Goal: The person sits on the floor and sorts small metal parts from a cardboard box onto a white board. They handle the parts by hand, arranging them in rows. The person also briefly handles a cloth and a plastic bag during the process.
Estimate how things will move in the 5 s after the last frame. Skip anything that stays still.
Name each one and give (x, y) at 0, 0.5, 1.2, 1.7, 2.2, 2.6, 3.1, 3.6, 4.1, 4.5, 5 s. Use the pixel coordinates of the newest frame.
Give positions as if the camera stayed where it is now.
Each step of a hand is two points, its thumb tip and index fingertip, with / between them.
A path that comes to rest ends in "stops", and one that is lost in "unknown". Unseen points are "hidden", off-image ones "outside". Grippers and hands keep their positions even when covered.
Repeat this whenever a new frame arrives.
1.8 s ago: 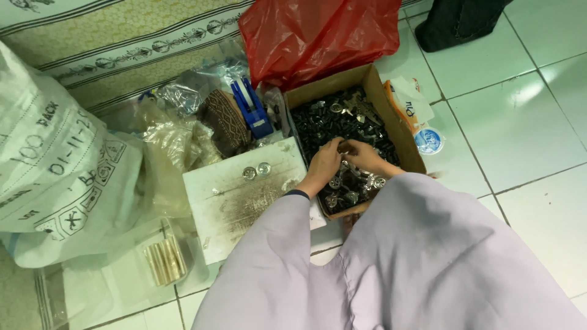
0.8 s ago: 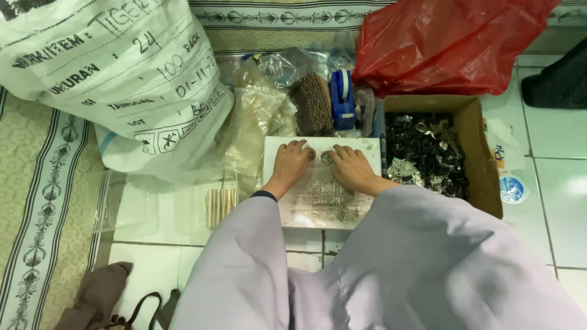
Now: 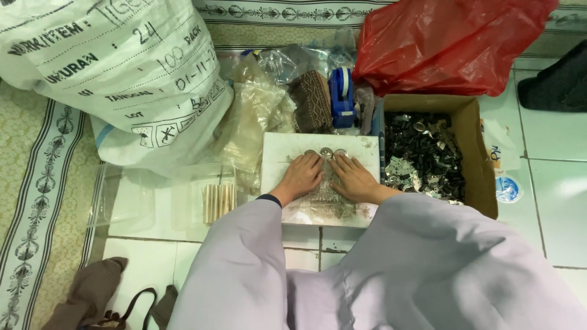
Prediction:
silver round metal disc: hidden hidden hidden hidden (408, 187) (417, 180) (419, 173) (384, 154) (340, 174) stops
left hand: (324, 172)/(323, 160) (360, 154)/(363, 137) (393, 206)/(398, 178) (399, 202)/(397, 183) (411, 188)/(411, 186) (424, 170)/(417, 165) (423, 169)/(421, 169) (393, 153)/(388, 151) (341, 180)/(338, 163) (333, 185)/(327, 161) (335, 181)/(330, 158)
right hand: (328, 186)/(329, 161) (396, 165)/(397, 141) (413, 213)/(415, 191) (418, 213)/(415, 202) (418, 190)/(418, 186) (429, 174)/(427, 174) (437, 167)/(429, 168) (393, 154)/(392, 152) (347, 179)/(343, 174) (347, 182)/(341, 166) (337, 178)/(339, 168)

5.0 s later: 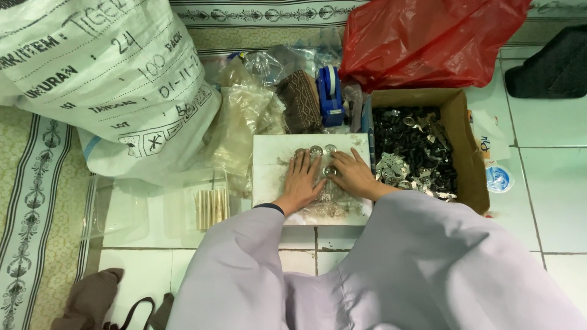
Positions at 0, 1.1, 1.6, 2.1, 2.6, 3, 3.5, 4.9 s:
silver round metal disc: hidden hidden hidden hidden hidden (410, 190) (421, 179) (316, 169)
left hand: (326, 179)/(320, 157) (321, 174)/(317, 156) (347, 159)/(344, 141) (419, 193)/(428, 169) (395, 197)/(398, 182) (407, 189)/(403, 182) (423, 181)/(416, 172) (317, 167)/(315, 151)
right hand: (328, 176)/(330, 165) (331, 170)/(328, 158) (372, 150)/(368, 138) (421, 199)/(421, 171) (413, 210)/(414, 187) (412, 201)/(413, 196) (423, 181)/(422, 180) (338, 160)/(335, 151)

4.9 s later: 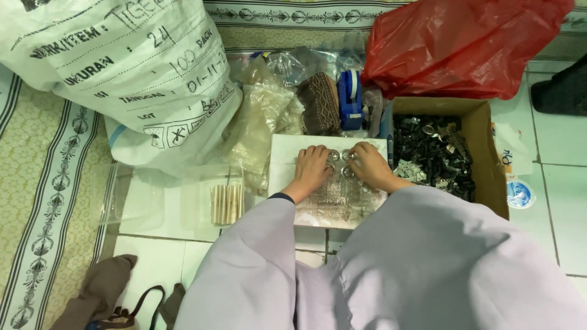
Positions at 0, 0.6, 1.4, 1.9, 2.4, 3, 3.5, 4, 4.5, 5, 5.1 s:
silver round metal disc: (329, 170) (329, 168) (341, 166) stops
silver round metal disc: hidden hidden hidden hidden hidden (422, 178) (426, 167) (385, 151) (328, 162) stops
left hand: (330, 168)/(329, 152) (328, 169)/(331, 153) (400, 167)/(410, 146) (410, 208)/(414, 184) (404, 198)/(406, 189) (431, 175)/(428, 172) (433, 170)/(426, 156) (393, 157)/(390, 147) (324, 168)/(324, 164) (330, 177)/(329, 164) (327, 169)/(333, 152)
right hand: (351, 162)/(350, 154) (345, 175)/(340, 162) (420, 165)/(420, 150) (423, 216)/(427, 199) (422, 212)/(424, 207) (435, 179)/(432, 176) (445, 162)/(442, 160) (391, 153)/(388, 151) (339, 172)/(332, 161) (349, 169)/(344, 150) (350, 164)/(347, 147)

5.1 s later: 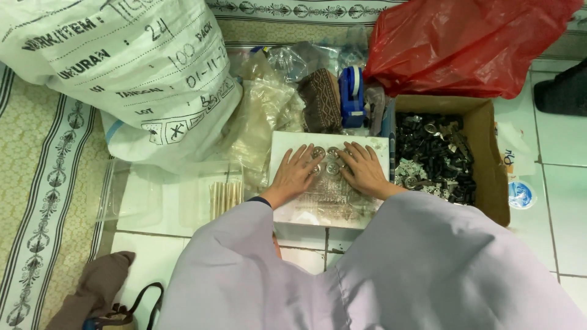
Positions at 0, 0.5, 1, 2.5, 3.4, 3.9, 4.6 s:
bronze round metal disc: hidden hidden hidden hidden (424, 207) (425, 190) (364, 167)
left hand: (316, 174)/(322, 157) (318, 169)/(322, 149) (317, 172)/(322, 155) (412, 217)/(420, 193) (425, 213)/(428, 199) (431, 196)/(425, 191) (361, 168)/(359, 162)
right hand: (340, 168)/(338, 151) (339, 167)/(336, 150) (345, 167)/(341, 151) (415, 223)/(424, 203) (425, 216)/(424, 211) (429, 189)/(428, 187) (368, 167)/(366, 166)

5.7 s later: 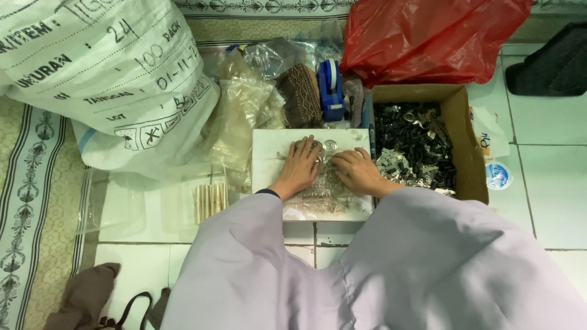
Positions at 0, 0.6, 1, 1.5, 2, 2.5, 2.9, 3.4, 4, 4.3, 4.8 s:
silver round metal disc: hidden hidden hidden hidden hidden (416, 187) (412, 174) (404, 169) (346, 162) (320, 169) (316, 172)
left hand: (318, 164)/(321, 147) (314, 161)/(319, 144) (325, 157)/(330, 139) (403, 178)/(414, 152) (391, 200)/(389, 178) (396, 193)/(395, 180) (409, 172)/(405, 170) (406, 165)/(400, 165) (341, 166)/(340, 164) (314, 176)/(313, 174) (315, 173)/(312, 148)
right hand: (335, 173)/(329, 160) (334, 169)/(327, 156) (349, 159)/(344, 143) (411, 188)/(416, 163) (407, 203)/(413, 185) (406, 192)/(411, 187) (416, 172)/(413, 165) (407, 165)/(408, 164) (359, 161)/(355, 152) (329, 177)/(324, 171) (328, 175)/(326, 149)

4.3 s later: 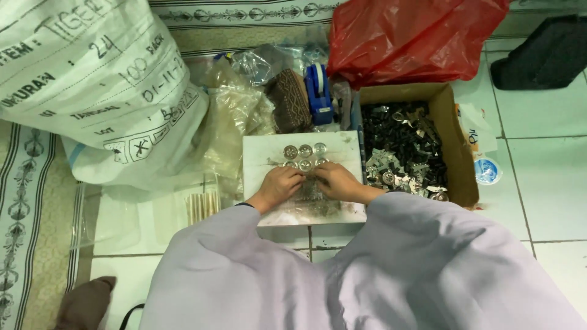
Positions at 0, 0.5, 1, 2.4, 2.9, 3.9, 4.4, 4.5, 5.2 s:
small round metal disc: hidden hidden hidden hidden (393, 173) (334, 157) (292, 178) (292, 179) hidden
left hand: (302, 182)/(301, 180) (303, 179)/(298, 154) (310, 179)/(306, 151) (384, 187)/(386, 168) (389, 181)/(387, 174) (326, 165)/(327, 160) (299, 191)/(293, 180) (299, 189)/(294, 179) (294, 171)/(297, 148)
right hand: (317, 182)/(311, 176) (315, 180)/(312, 154) (318, 177)/(312, 155) (391, 191)/(391, 174) (396, 179)/(394, 176) (337, 162)/(332, 156) (310, 168)/(303, 149) (309, 171)/(303, 152) (304, 172)/(299, 151)

